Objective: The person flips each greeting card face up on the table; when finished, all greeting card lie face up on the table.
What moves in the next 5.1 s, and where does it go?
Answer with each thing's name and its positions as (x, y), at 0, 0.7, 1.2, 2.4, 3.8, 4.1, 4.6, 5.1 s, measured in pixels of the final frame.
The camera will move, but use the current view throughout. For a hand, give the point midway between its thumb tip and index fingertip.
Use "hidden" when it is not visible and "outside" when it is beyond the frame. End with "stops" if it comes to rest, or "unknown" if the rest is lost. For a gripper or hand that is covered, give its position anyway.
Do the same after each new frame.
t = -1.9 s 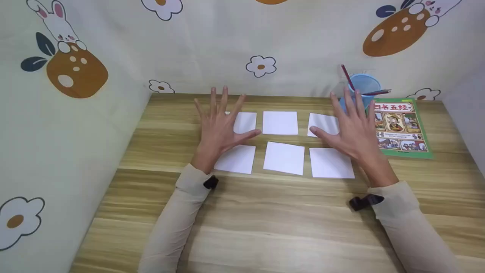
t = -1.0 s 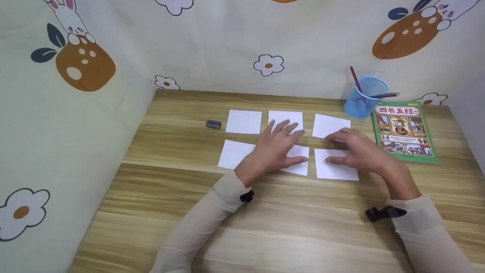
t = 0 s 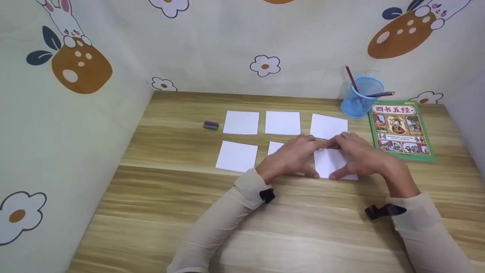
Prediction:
sunflower greeting card: (335, 164) (333, 153) (332, 156) (338, 159) (343, 158) stops
pink carnation greeting card: (284, 158) (284, 158) (284, 158) (284, 158) (287, 158) (288, 158) (288, 158) (294, 143)
left hand: (324, 162) (325, 142) (321, 141) (316, 170) (282, 158) (280, 160) (278, 155) (283, 122)
right hand: (324, 164) (322, 144) (332, 149) (321, 159) (290, 155) (292, 157) (291, 153) (293, 131)

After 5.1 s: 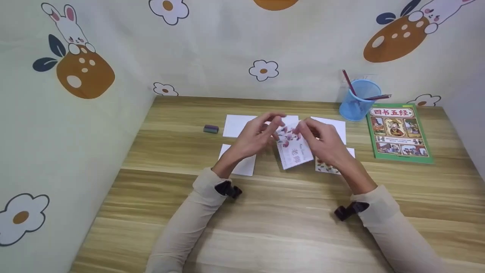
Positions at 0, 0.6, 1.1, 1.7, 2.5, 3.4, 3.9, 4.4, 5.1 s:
pink carnation greeting card: (293, 146) (285, 143) (284, 156) stops
plum blossom greeting card: (237, 160) (237, 160) (237, 160) (237, 160) (235, 161) (237, 149) (233, 159) stops
left hand: (282, 125) (274, 139) (272, 154) (268, 153) (236, 162) (232, 146) (230, 160) (233, 166) (276, 142)
right hand: (292, 133) (288, 152) (289, 159) (290, 161) (250, 155) (246, 151) (244, 162) (244, 166) (302, 138)

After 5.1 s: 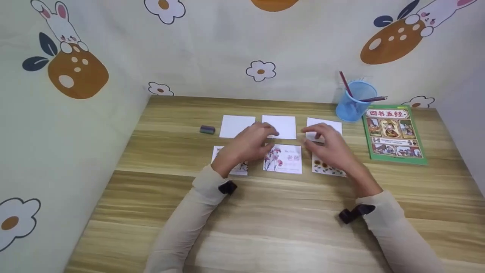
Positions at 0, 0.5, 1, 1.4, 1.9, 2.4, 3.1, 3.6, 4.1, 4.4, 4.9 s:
red calligraphy card (老师您辛苦了): (324, 130) (324, 131) (324, 131) (326, 131) (327, 129) (330, 131) (341, 122) (327, 125) (326, 133) stops
left hand: (274, 143) (308, 135) (313, 129) (312, 125) (312, 121) (310, 118) (328, 127) (316, 129) (318, 152) (318, 151) (315, 147)
right hand: (299, 139) (335, 132) (335, 138) (334, 136) (333, 136) (328, 136) (342, 117) (339, 128) (332, 136) (330, 136) (327, 137)

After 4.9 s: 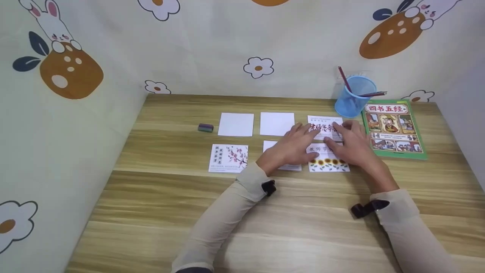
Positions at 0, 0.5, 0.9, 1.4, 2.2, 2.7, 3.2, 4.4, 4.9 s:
red calligraphy card (师恩难忘): (277, 124) (277, 124) (277, 124) (279, 122) (290, 114) (284, 126) stops
left hand: (314, 144) (273, 132) (264, 128) (269, 120) (277, 128) (275, 129) (274, 148) (227, 125) (226, 122)
right hand: (326, 133) (314, 130) (281, 134) (282, 135) (292, 115) (285, 130) (282, 138) (247, 142) (246, 144)

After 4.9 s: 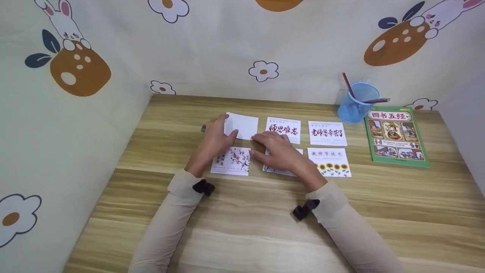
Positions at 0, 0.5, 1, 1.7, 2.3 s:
red calligraphy card (桃李满天下): (242, 127) (251, 121) (256, 123) (247, 127) (245, 128)
left hand: (230, 123) (240, 118) (252, 127) (239, 136) (241, 140)
right hand: (248, 146) (251, 135) (255, 126) (253, 140) (255, 147)

